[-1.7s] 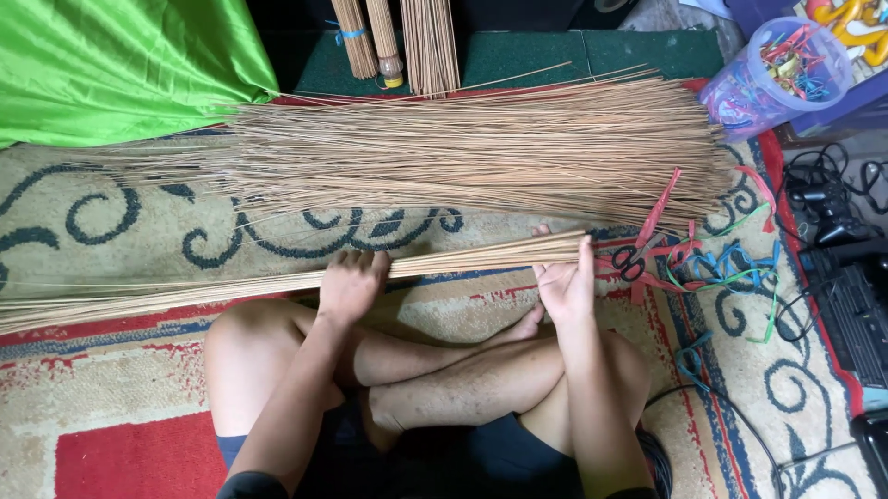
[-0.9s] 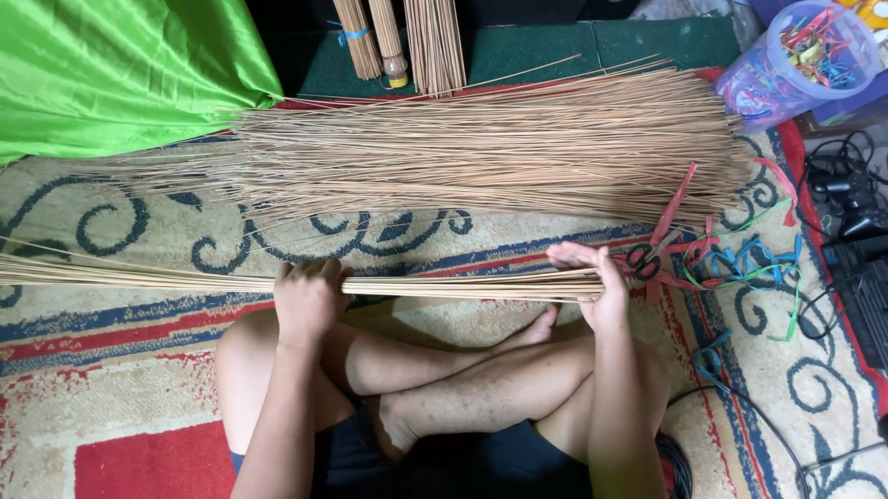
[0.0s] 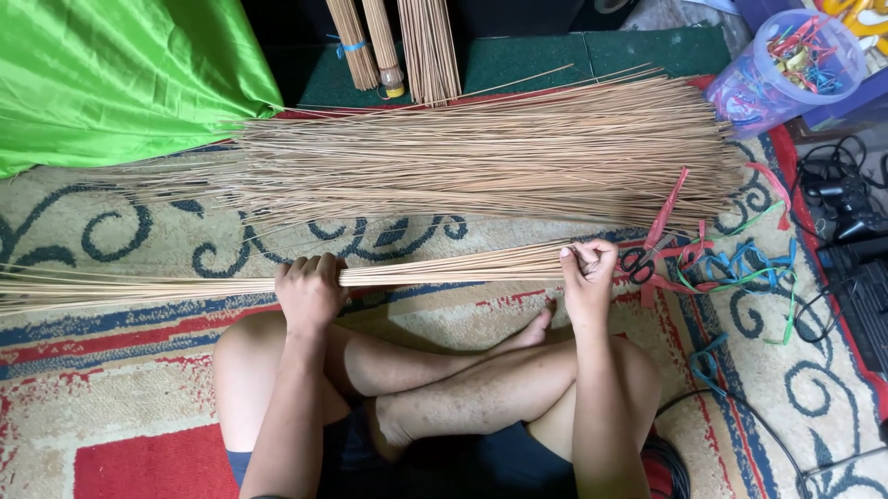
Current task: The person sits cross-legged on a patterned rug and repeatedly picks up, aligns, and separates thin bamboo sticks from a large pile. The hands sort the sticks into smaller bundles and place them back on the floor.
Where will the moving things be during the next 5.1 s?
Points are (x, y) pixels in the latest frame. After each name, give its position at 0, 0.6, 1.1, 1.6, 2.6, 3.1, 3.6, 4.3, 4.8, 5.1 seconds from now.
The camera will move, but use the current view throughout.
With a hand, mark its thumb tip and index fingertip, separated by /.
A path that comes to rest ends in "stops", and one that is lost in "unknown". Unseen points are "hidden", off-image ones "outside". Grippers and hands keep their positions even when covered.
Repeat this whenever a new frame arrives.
bundle of thin bamboo sticks: (350, 277) (349, 277) (354, 280) (365, 282) (382, 279) (360, 282) (384, 274) (391, 273) (377, 275) (356, 274)
left hand: (336, 265)/(333, 273) (336, 264)/(332, 273) (352, 263)/(343, 276) (375, 266)/(364, 277) (333, 259)/(328, 274) (329, 262)/(319, 278) (364, 267)/(361, 270) (345, 260)/(335, 270) (329, 265)/(325, 273) (303, 253)/(296, 269)
right hand: (568, 253)/(589, 247) (576, 250)/(575, 249) (596, 243)/(572, 226) (608, 246)/(598, 230) (663, 266)/(625, 239) (600, 258)/(555, 247) (621, 244)/(598, 227) (672, 254)/(656, 234) (631, 244)/(637, 219) (591, 247)/(557, 240)

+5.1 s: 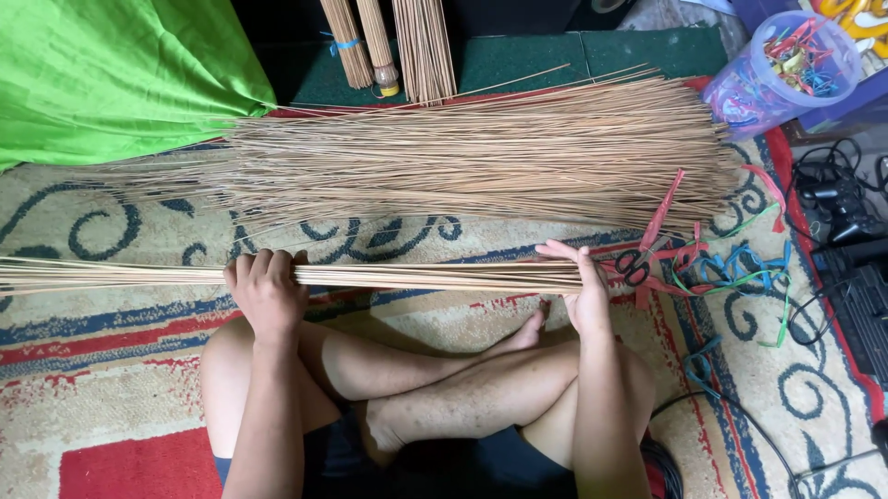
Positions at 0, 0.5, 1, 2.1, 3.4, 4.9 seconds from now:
bundle of thin bamboo sticks: (347, 276) (347, 267) (340, 267) (341, 269) (354, 279) (395, 284)
left hand: (293, 254)/(286, 271) (303, 246)/(291, 266) (301, 249)/(289, 267) (299, 246)/(288, 267) (319, 251)/(308, 271) (348, 291)/(339, 290)
right hand: (586, 249)/(551, 242) (584, 253)/(590, 240) (562, 260)/(557, 253) (568, 259)/(568, 252) (615, 248)/(566, 232) (631, 264)/(638, 248)

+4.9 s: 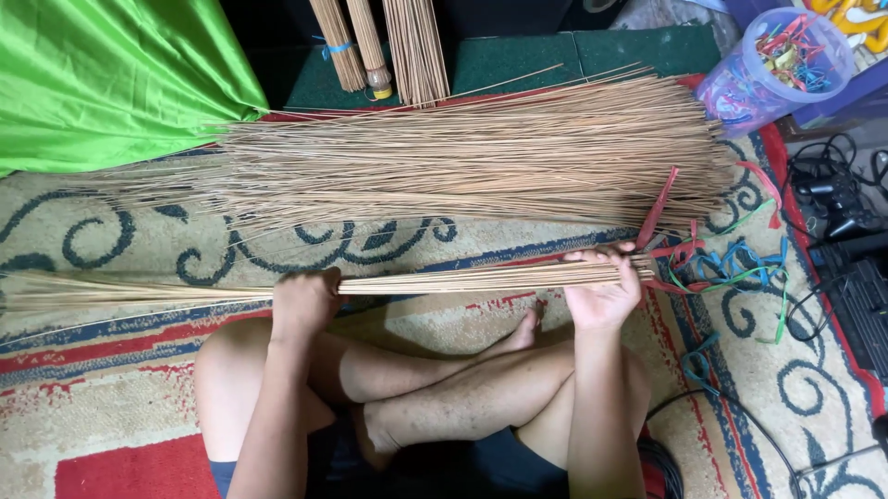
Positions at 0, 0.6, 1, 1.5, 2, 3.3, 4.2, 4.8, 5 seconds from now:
bundle of thin bamboo sticks: (388, 284) (353, 287) (344, 291) (345, 291) (348, 293) (343, 283) stops
left hand: (343, 292)/(333, 291) (317, 293)/(300, 290) (328, 291)/(319, 291) (330, 294)/(324, 291) (327, 300)/(322, 292) (342, 280)/(322, 290) stops
right hand: (625, 261)/(631, 245) (589, 249)/(564, 246) (589, 250)/(539, 252) (599, 251)/(540, 236) (617, 260)/(554, 220) (558, 252)/(565, 246) (565, 251)/(571, 244) (567, 253)/(570, 251) (573, 251)/(575, 246)

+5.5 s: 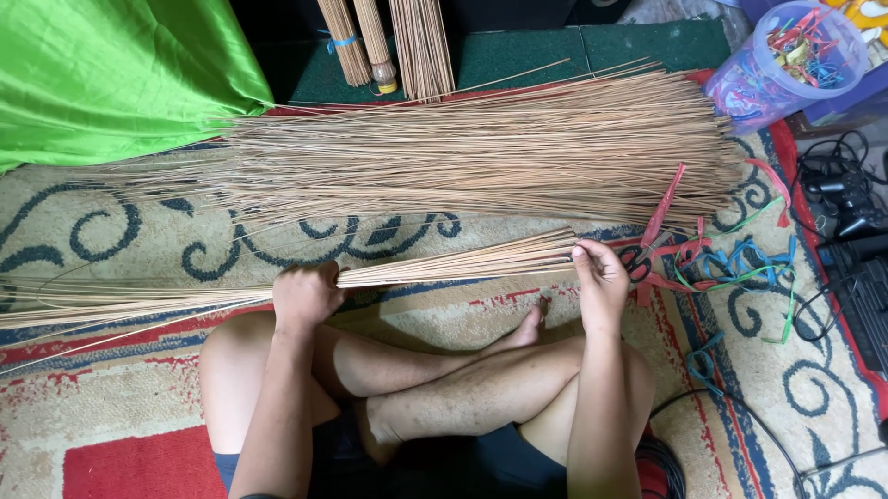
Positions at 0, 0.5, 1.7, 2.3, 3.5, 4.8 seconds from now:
bundle of thin bamboo sticks: (348, 279) (348, 277) (349, 277) (352, 280) (360, 289) (369, 289)
left hand: (345, 281)/(325, 288) (348, 279)/(325, 287) (344, 281)/(325, 285) (348, 291)/(333, 290) (356, 299)/(347, 296) (358, 292)/(352, 285)
right hand: (575, 249)/(578, 240) (580, 252)/(578, 235) (578, 250)/(579, 246) (591, 245)/(585, 216) (555, 260)/(541, 229) (624, 251)/(561, 228)

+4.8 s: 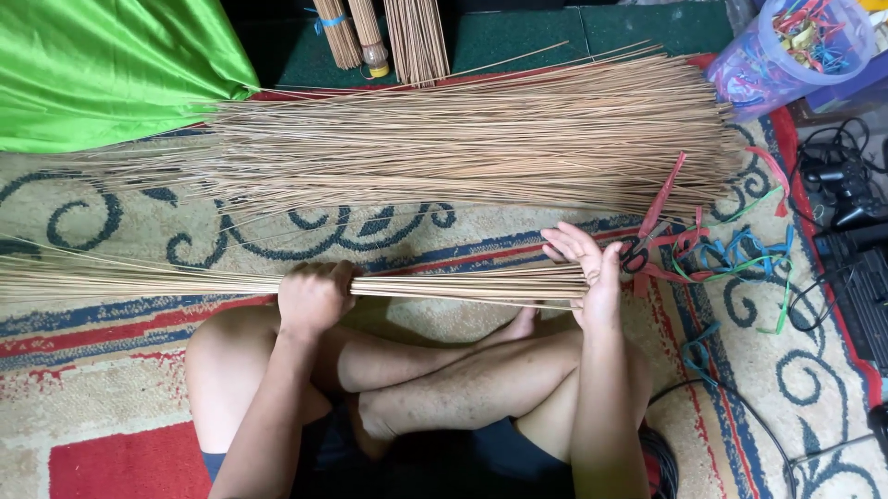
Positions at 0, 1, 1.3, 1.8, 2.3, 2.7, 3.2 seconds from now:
bundle of thin bamboo sticks: (361, 286) (341, 278) (341, 275) (342, 273) (342, 274) (345, 273) (354, 281)
left hand: (350, 288)/(344, 280) (321, 250)/(314, 272) (323, 252)/(318, 270) (330, 252)/(321, 269) (333, 257)/(321, 270) (337, 255)/(322, 271) (345, 258)/(332, 274)
right hand: (625, 246)/(559, 222) (571, 259)/(558, 235) (565, 254)/(571, 246) (551, 258)/(551, 252) (547, 264)/(549, 256) (569, 253)/(567, 249) (640, 245)/(585, 215)

